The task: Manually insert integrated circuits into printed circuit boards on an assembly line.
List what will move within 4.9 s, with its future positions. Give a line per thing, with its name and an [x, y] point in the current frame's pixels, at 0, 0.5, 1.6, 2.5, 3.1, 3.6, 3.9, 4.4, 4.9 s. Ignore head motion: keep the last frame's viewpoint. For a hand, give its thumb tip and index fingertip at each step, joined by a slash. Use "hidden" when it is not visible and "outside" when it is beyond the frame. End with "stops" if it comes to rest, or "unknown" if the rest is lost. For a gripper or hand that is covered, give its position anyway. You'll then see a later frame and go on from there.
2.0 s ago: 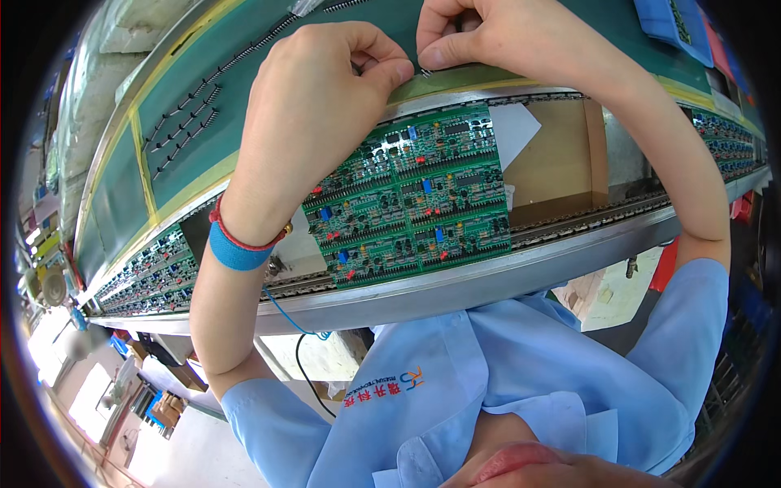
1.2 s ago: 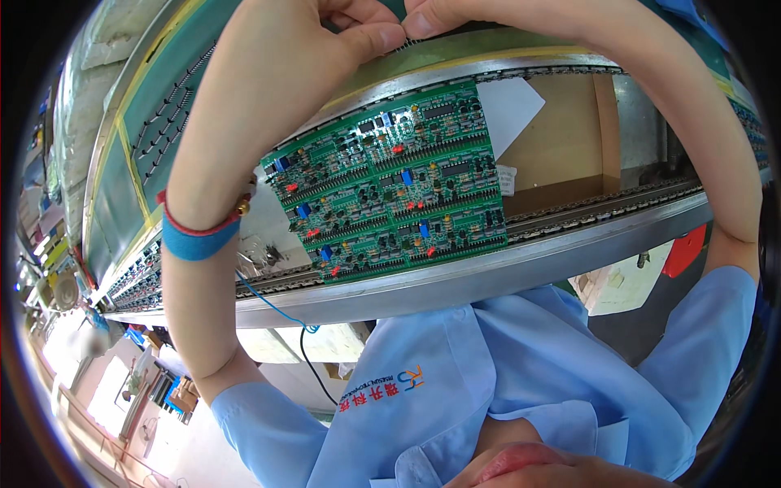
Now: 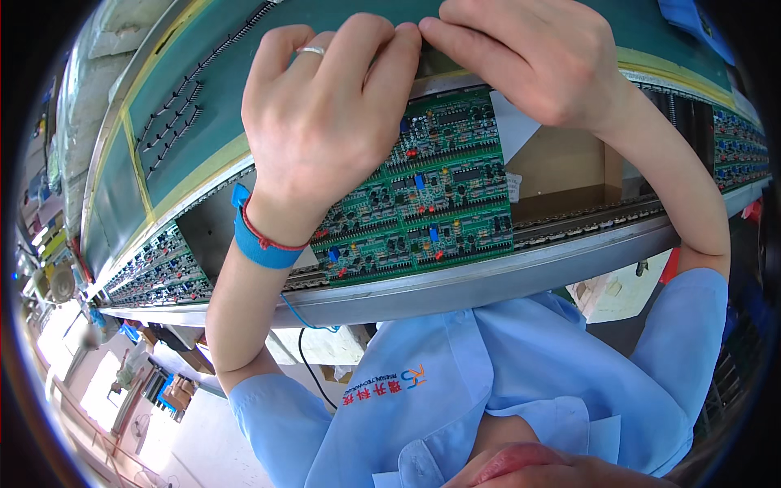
left hand: [377, 50]/[406, 33] [385, 45]/[408, 25] [328, 175]/[336, 149] [332, 192]/[336, 173] [312, 134]/[307, 117] [270, 158]/[266, 140] [298, 132]/[300, 114] [378, 44]/[370, 42] [346, 53]/[340, 53]
right hand: [437, 40]/[441, 25] [425, 34]/[430, 25] [503, 219]/[496, 207] [611, 28]/outside outside outside outside [431, 6]/[437, 4] [390, 27]/[400, 20]

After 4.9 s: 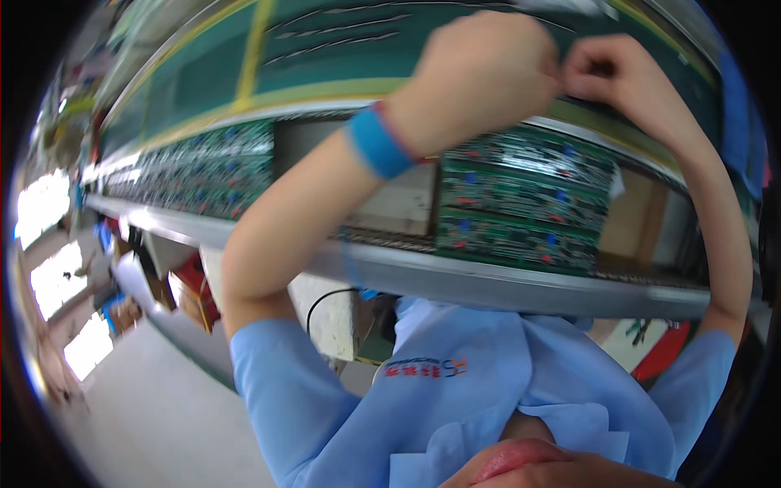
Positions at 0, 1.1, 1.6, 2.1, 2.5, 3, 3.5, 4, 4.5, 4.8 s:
black IC chip: hidden [556, 93] [560, 95] [564, 97] [567, 99] [520, 151] [528, 151] [524, 152] [536, 157] [536, 157]
black IC chip: hidden hidden hidden hidden hidden hidden hidden hidden [700, 105] [683, 90]
left hand: [543, 86]/[530, 81] [544, 93]/[541, 86] [529, 95]/[561, 94] [528, 89]/[560, 88] [541, 95]/[562, 81] [450, 117]/[469, 95] [452, 142]/[468, 116] [447, 149]/[467, 126] [457, 165]/[458, 156] [466, 164]/[467, 155]
right hand: [572, 88]/[578, 87] [574, 105]/[578, 97] [586, 119]/[591, 109] [576, 105]/[590, 98] [592, 115]/[595, 105] [538, 152]/[538, 142] [544, 159]/[543, 148] [548, 174]/[545, 155] [711, 123]/[715, 110] [686, 100]/[685, 91]

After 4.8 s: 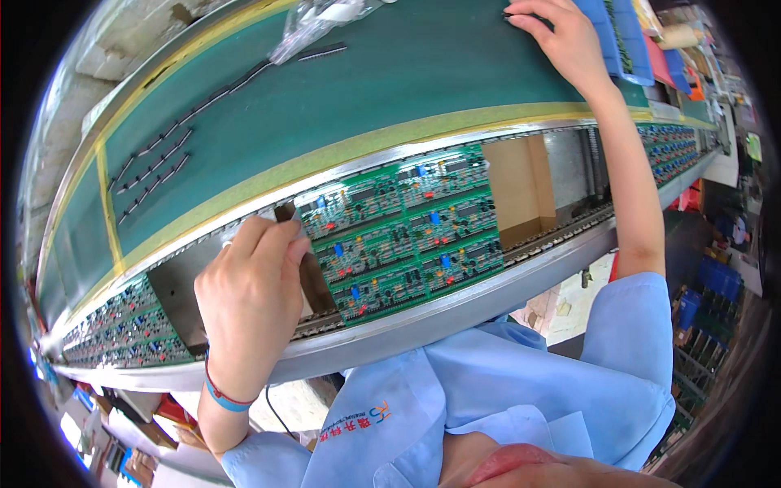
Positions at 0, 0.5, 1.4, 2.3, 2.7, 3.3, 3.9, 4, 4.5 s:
black IC chip: [508, 16] [379, 104] [382, 114] hidden hidden hidden [381, 236] [383, 234] [386, 231]
left hand: [294, 241]/[290, 233] [361, 105]/[354, 99] [360, 109]/[350, 116] [346, 124]/[368, 110] [341, 131]/[371, 117] [328, 151]/[346, 122] [238, 231]/[238, 198] [235, 233]/[231, 204] [280, 212]/[282, 181]
right hand: [516, 24]/[511, 15] [385, 99]/[395, 99] [412, 106]/[408, 101] [409, 120]/[410, 109] [417, 130]/[416, 115] [405, 115]/[403, 102] [414, 229]/[397, 222] [415, 230]/[399, 220] [416, 223]/[402, 216]

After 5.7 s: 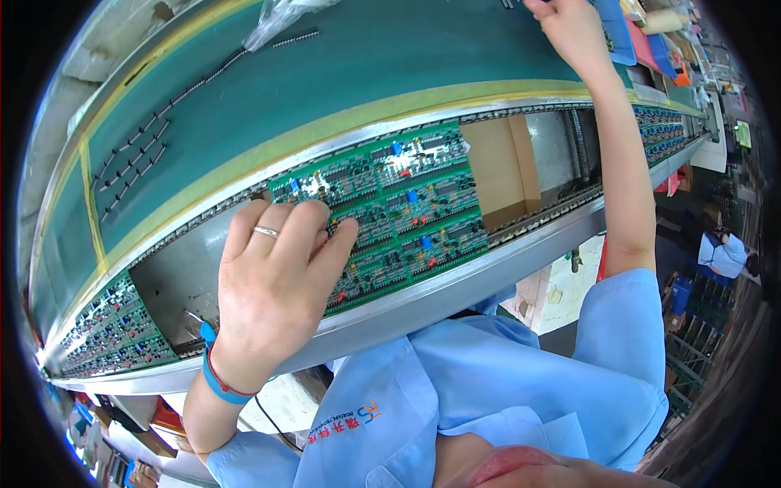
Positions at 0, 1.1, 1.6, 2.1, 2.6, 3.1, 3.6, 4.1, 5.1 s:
black IC chip: [509, 4] [334, 96] [337, 96] [326, 98] [323, 96] [334, 99] hidden hidden hidden
left hand: [320, 258]/[340, 223] [290, 123]/[292, 97] [298, 118]/[295, 103] [296, 100]/[284, 111] [297, 94]/[282, 105] [295, 125]/[294, 116] [285, 119]/[313, 95] [303, 135]/[313, 106] [295, 119]/[298, 108]
right hand: outside [318, 83]/[305, 71] [325, 109]/[337, 103] [321, 90]/[341, 89] [320, 92]/[338, 87] [325, 93]/[323, 86] [354, 111]/[353, 94] [333, 102]/[332, 91] [325, 117]/[330, 96]

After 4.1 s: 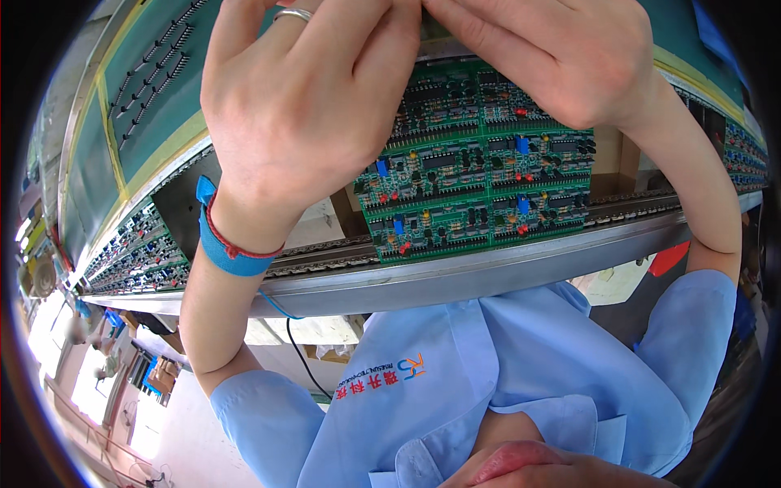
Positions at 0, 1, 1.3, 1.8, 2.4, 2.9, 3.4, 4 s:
green circuit board panel: [486, 160] [486, 160] [486, 160] [486, 160] [486, 160] [486, 160] [486, 160] [557, 159]
black IC chip: hidden hidden hidden [502, 183] [512, 177] [502, 179] [471, 182] [471, 182]
left hand: [382, 41]/[401, 3] [369, 19]/[375, 5] [363, 20]/outside [284, 98]/[281, 70] [292, 117]/[289, 91] [290, 136]/[285, 112] [345, 155]/[345, 145] [392, 143]/[391, 146]
right hand: [430, 4]/outside [424, 19]/outside [429, 25]/outside [490, 214]/[479, 198] [495, 215]/[481, 197] [501, 236]/[479, 213] [470, 300]/[464, 291] [441, 283]/[422, 252]

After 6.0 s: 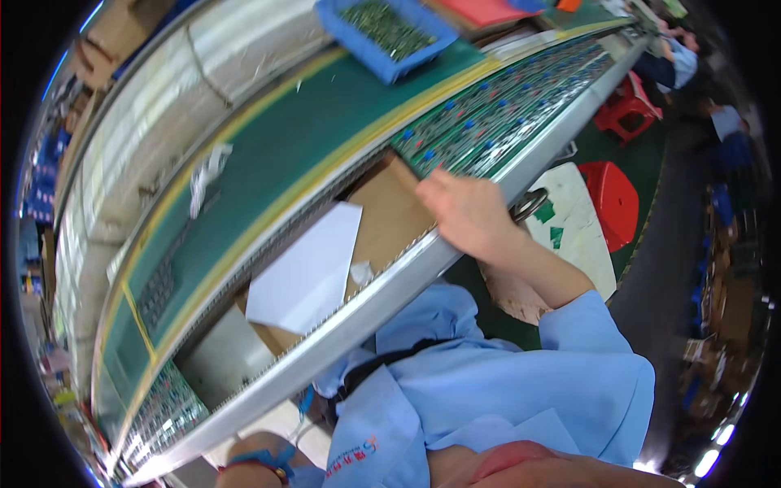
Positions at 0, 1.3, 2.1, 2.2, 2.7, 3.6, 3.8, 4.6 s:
green circuit board panel: [171, 405] [171, 405] [203, 367] [219, 355] [267, 298] [280, 292] stops
black IC chip: hidden hidden hidden hidden [242, 178] [257, 226] stops
right hand: [444, 203]/[434, 196] [550, 92]/[545, 86] [338, 92]/[332, 87] [295, 126]/[289, 121] [244, 179]/[242, 172] [254, 220]/[266, 214] [249, 220]/[260, 216] [255, 224]/[256, 218]

